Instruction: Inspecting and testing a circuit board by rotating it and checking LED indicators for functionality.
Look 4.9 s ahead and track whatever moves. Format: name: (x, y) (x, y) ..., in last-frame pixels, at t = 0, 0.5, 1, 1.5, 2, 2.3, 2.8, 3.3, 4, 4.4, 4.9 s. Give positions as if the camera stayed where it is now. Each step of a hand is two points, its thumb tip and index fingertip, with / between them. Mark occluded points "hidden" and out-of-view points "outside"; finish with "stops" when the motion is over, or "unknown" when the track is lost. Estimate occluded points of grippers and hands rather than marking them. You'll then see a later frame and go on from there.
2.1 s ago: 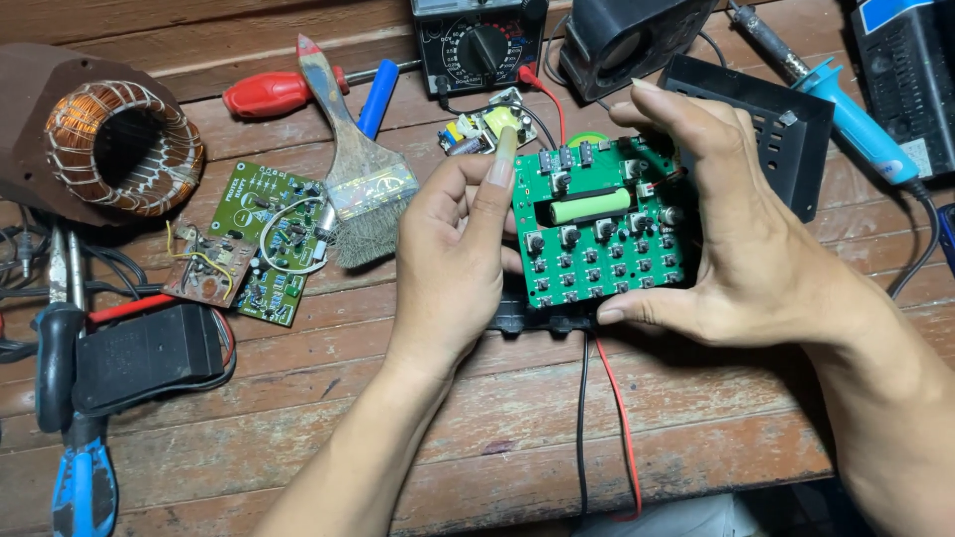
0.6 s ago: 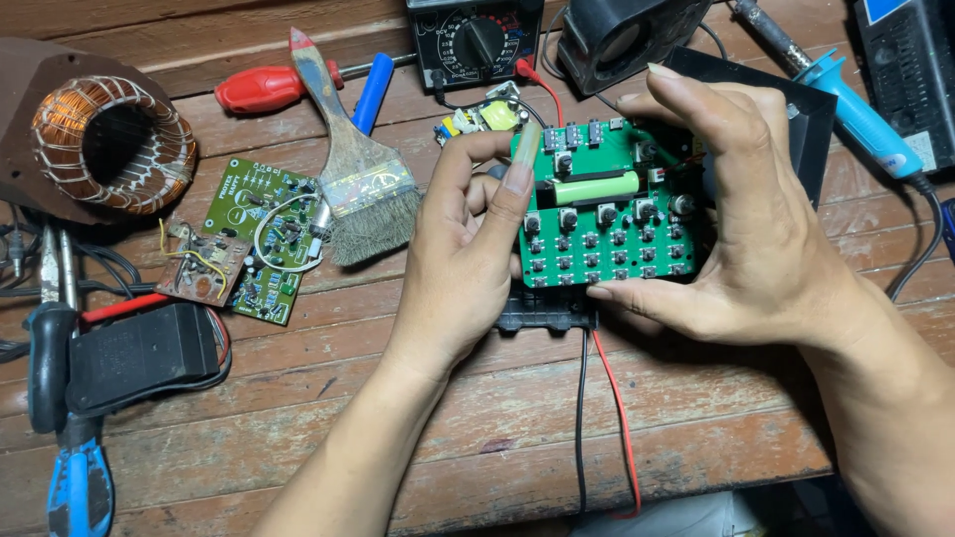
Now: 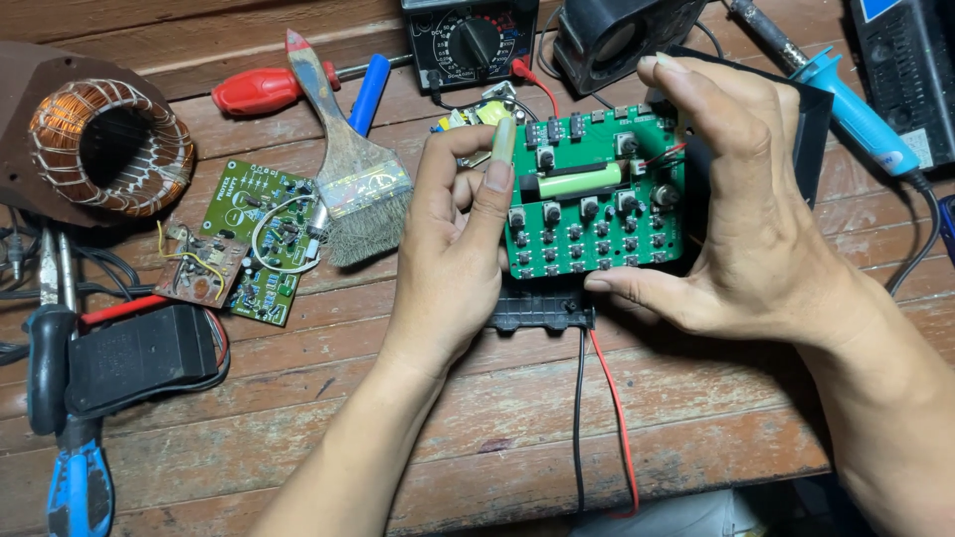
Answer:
green circuit board with buttons and knobs: (594, 194) (585, 190) (623, 173) (581, 212) (555, 217) (574, 187) (575, 192) (573, 197) (571, 197) (571, 192) (587, 190)
green cylindrical battery with foam and wires: (579, 180) (570, 176) (605, 151) (605, 227) (580, 197) (596, 176) (586, 182) (584, 187) (581, 187) (585, 181) (610, 178)
left hand: (503, 166)/(504, 147) (491, 158)/(500, 146) (562, 196)/(540, 128) (592, 287)/(594, 125) (470, 193)/(512, 124) (469, 147)/(504, 89) (489, 153)/(512, 183) (499, 157)/(521, 172) (489, 152)/(515, 174) (512, 166)/(523, 148) (554, 180)/(537, 158)
right hand: (591, 286)/(666, 77) (599, 280)/(680, 66) (605, 260)/(746, 61) (585, 322)/(668, 204) (581, 298)/(688, 104) (596, 273)/(722, 84) (588, 269)/(691, 94) (585, 274)/(684, 100) (584, 276)/(678, 99) (585, 271)/(676, 91) (583, 276)/(634, 105)

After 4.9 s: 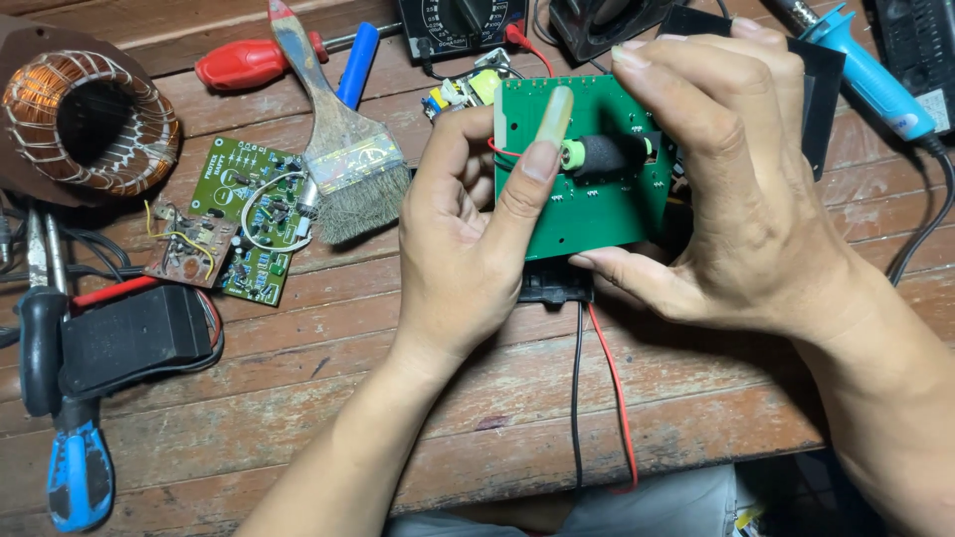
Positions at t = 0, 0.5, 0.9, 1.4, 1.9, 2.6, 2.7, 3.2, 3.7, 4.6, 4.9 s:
green circuit board with buttons and knobs: (582, 167) (690, 170) (647, 179) (562, 150) (558, 178) (515, 161) (519, 158) (542, 182) (552, 183) (561, 186) (548, 171)
green cylindrical battery with foam and wires: (606, 154) (658, 143) (618, 159) (559, 138) (552, 167) (510, 146) (516, 146) (562, 180) (563, 183) (579, 188) (563, 175)
left hand: (546, 156)/(529, 133) (572, 188)/(558, 109) (574, 178)/(534, 95) (522, 143)/(472, 79) (504, 136)/(470, 104) (539, 175)/(543, 101) (553, 174)/(562, 95) (594, 208)/(588, 100) (593, 213)/(580, 119) (611, 228)/(594, 132) (588, 213)/(586, 133)
right hand: (579, 259)/(631, 71) (610, 275)/(785, 23) (596, 315)/(739, 58) (589, 247)/(662, 36) (586, 266)/(626, 88) (659, 285)/(629, 74) (642, 195)/(646, 96) (615, 192)/(632, 162) (606, 184)/(626, 170) (630, 209)/(648, 196) (626, 223)/(646, 209)

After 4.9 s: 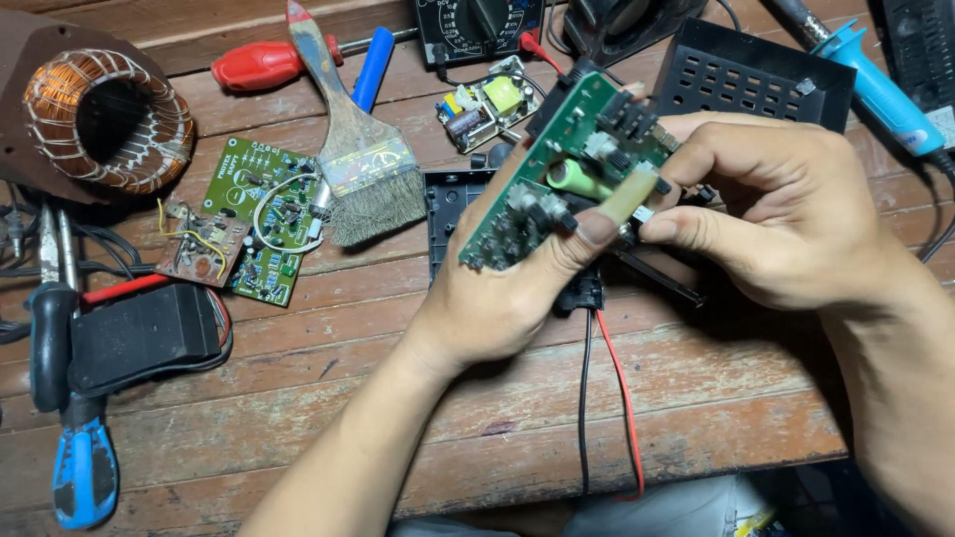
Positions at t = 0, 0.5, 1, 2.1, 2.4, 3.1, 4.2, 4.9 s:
green circuit board with buttons and knobs: (564, 176) (536, 157) (548, 170) (605, 209) (603, 213) (606, 228) (757, 57) (753, 70)
green cylindrical battery with foam and wires: (579, 180) (536, 152) (558, 164) (619, 205) (613, 197) (614, 201) (430, 131) (559, 219)
black ribbed plastic case tray: (460, 216) (460, 216) (460, 216) (460, 216) (460, 216) (460, 216) (460, 216) (548, 257)
left hand: (607, 219)/(603, 139) (499, 179)/(506, 84) (515, 162)/(522, 89) (597, 199)/(635, 131) (598, 204)/(639, 165) (601, 218)/(647, 162) (453, 121)/(432, 107) (579, 243)/(532, 209)
right hand: (641, 229)/(660, 216) (645, 172)/(672, 167) (654, 195)/(636, 114) (630, 230)/(660, 161) (615, 221)/(644, 166) (623, 224)/(661, 112) (877, 9)/(899, 38) (862, 6)/outside

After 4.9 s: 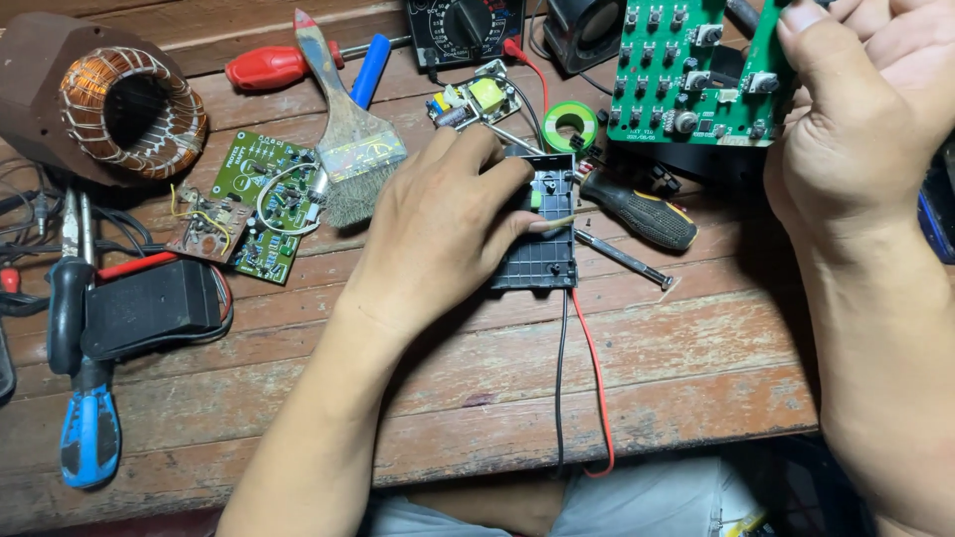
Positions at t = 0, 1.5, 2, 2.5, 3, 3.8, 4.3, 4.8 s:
green circuit board with buttons and knobs: (704, 67) (682, 91) (602, 160) (569, 211) (556, 161) (496, 287) (509, 278) (514, 286)
green cylindrical battery with foam and wires: (530, 194) (477, 110) (470, 106) stops
black ribbed plastic case tray: (522, 231) (473, 127) (462, 132) stops
left hand: (551, 221)/(509, 189) (503, 185)/(485, 105) (502, 245)/(492, 107) (542, 179)/(554, 104) (493, 145)/(489, 70) (395, 75)/(397, 66) (484, 114)/(468, 69) (531, 211)/(532, 142)
right hand: (792, 10)/(825, 0) (761, 28)/(782, 37) (640, 134)/(630, 49) (597, 168)/(579, 103) (575, 275)/(597, 61) (521, 359)/(499, 218) (529, 360)/(516, 209) (536, 369)/(530, 218)

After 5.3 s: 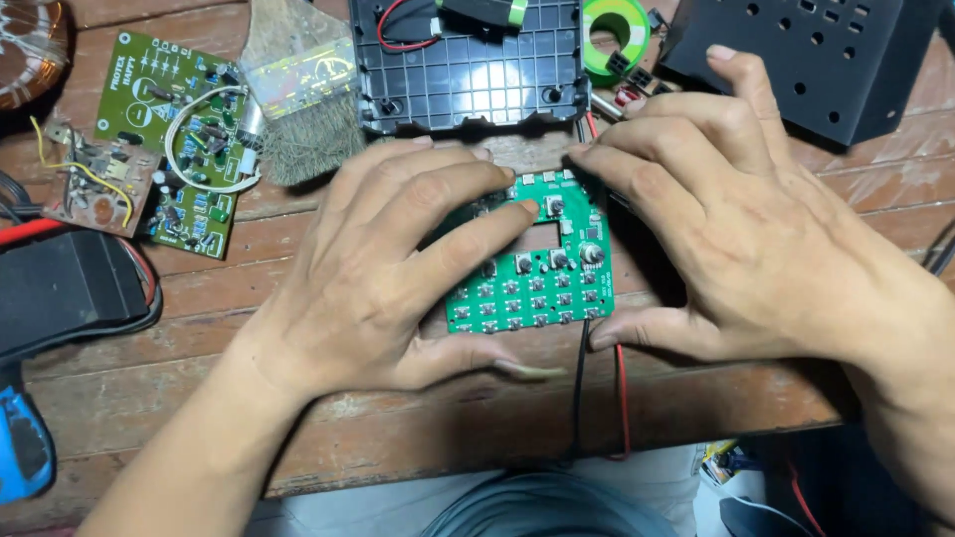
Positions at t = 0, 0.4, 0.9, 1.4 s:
left hand: (519, 366)/(526, 212) (530, 369)/(511, 194) (526, 367)/(508, 191) (531, 341)/(512, 197)
right hand: (587, 348)/(581, 149) (585, 349)/(587, 149) (582, 343)/(590, 157) (589, 335)/(599, 156)

